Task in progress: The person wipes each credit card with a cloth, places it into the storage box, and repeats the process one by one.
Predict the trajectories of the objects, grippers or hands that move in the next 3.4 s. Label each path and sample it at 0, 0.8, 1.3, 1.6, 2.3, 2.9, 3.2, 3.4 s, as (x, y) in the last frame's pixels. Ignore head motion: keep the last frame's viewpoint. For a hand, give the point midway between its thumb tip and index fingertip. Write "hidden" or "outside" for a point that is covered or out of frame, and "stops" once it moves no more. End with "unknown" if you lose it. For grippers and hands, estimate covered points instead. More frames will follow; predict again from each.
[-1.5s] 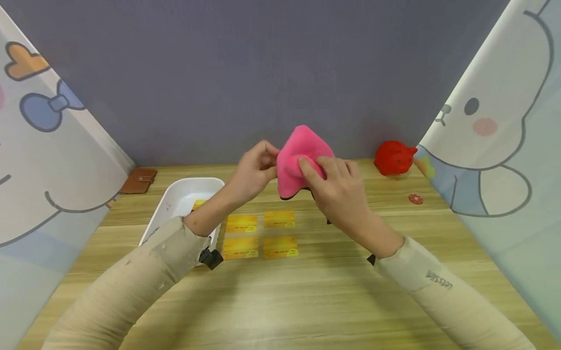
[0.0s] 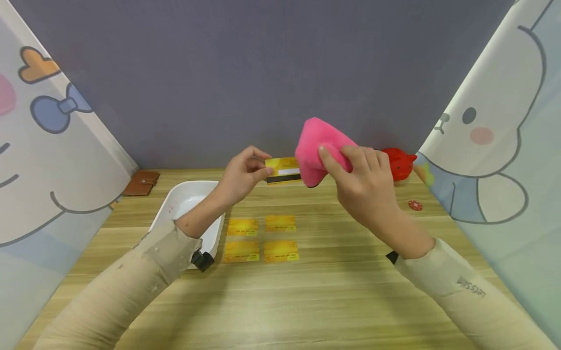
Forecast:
pink cloth: (319, 150) (308, 175) (316, 173) (315, 174) (317, 173) (325, 172) (330, 173) (331, 173)
yellow credit card: (284, 169) (280, 179) (283, 180) (281, 181) (279, 180) (268, 180) (237, 171) (215, 172)
left hand: (272, 164) (282, 176) (277, 176) (274, 175) (268, 174) (250, 172) (219, 162) (197, 161)
right hand: (333, 156) (312, 182) (320, 182) (318, 181) (323, 179) (335, 177) (342, 177) (344, 177)

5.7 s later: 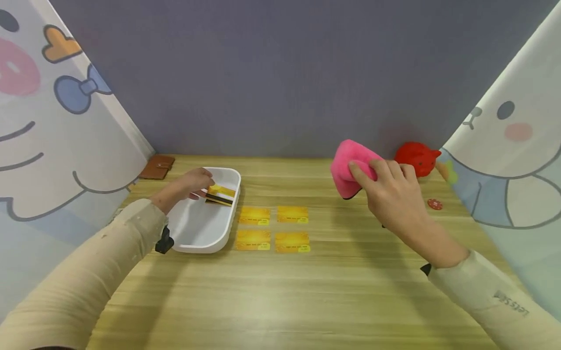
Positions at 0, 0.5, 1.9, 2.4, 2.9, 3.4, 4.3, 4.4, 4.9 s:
pink cloth: (352, 166) (352, 167) (355, 170) (356, 171) (354, 168) (355, 169) (356, 169) (356, 169) (341, 152)
yellow credit card: (255, 216) (255, 216) (255, 216) (255, 216) (255, 216) (257, 216) (270, 198) (273, 191) (295, 161)
left hand: (207, 181) (207, 181) (256, 216) (254, 214) (253, 214) (253, 214) (269, 197) (272, 188) (285, 153)
right hand: (368, 172) (367, 171) (372, 174) (372, 175) (372, 174) (372, 174) (373, 174) (372, 174) (357, 159)

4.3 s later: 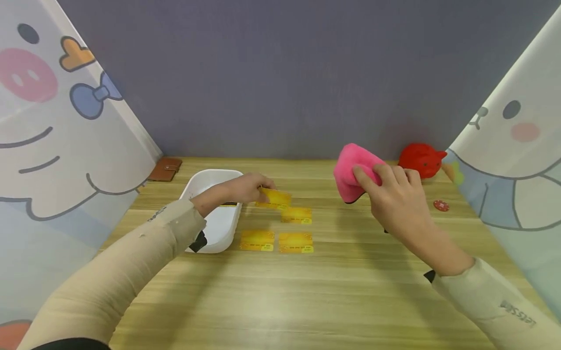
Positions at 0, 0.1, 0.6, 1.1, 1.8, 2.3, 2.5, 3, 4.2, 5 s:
pink cloth: (356, 170) (356, 169) (341, 153) (313, 158) (326, 165) (340, 152) (326, 153) (310, 159) (327, 166) (341, 171)
yellow credit card: (273, 199) (276, 192) (297, 163) (296, 166) (295, 171) (286, 160) (291, 164) hidden (292, 174) (275, 186)
left hand: (272, 198) (275, 189) (287, 155) (296, 157) (289, 164) (271, 154) (277, 155) (290, 157) (281, 168) (264, 184)
right hand: (373, 175) (372, 174) (356, 159) (323, 163) (337, 168) (355, 154) (342, 155) (320, 163) (336, 169) (355, 172)

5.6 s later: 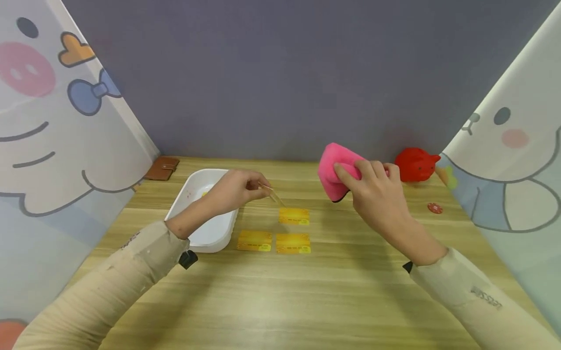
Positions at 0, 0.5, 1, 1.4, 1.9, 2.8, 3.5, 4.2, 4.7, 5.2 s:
pink cloth: (339, 169) (339, 169) (339, 164) (326, 154) (310, 165) (333, 164) (332, 163) (310, 173) (314, 179) (317, 180)
yellow credit card: (274, 196) (279, 192) (282, 178) (291, 168) (288, 168) (284, 168) (286, 169) (283, 176) (286, 180) (289, 185)
left hand: (268, 193) (270, 186) (271, 167) (279, 162) (289, 165) (269, 161) (270, 161) (286, 170) (292, 179) (292, 180)
right hand: (355, 172) (353, 170) (353, 166) (340, 158) (315, 170) (345, 165) (345, 162) (318, 176) (315, 187) (321, 184)

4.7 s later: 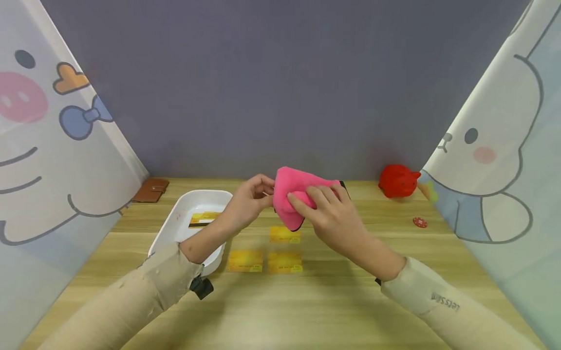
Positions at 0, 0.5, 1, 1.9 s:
pink cloth: (299, 194) (302, 195) (306, 194) (324, 196)
yellow credit card: (273, 196) (276, 201) (275, 200) (202, 199)
left hand: (279, 195) (279, 196) (269, 196) (190, 189)
right hand: (300, 202) (306, 199) (310, 199) (335, 201)

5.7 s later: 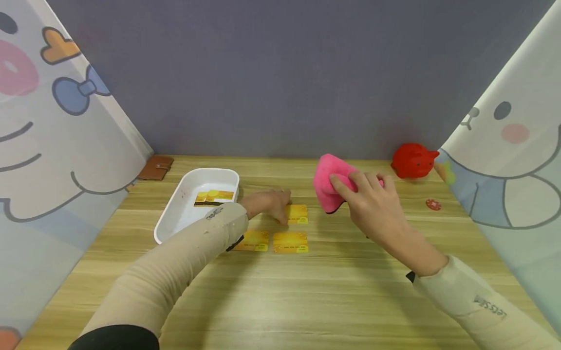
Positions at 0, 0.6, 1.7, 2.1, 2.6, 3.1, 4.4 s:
pink cloth: (335, 181) (335, 182) (319, 153) (320, 160) (337, 158) (332, 153) (342, 165)
yellow credit card: (295, 214) (293, 214) (294, 183) (294, 167) (291, 167) (299, 167) (293, 170)
left hand: (289, 213) (285, 213) (298, 154) (297, 161) (277, 158) (287, 162) (277, 165)
right hand: (348, 181) (346, 185) (327, 158) (325, 164) (347, 160) (345, 157) (354, 169)

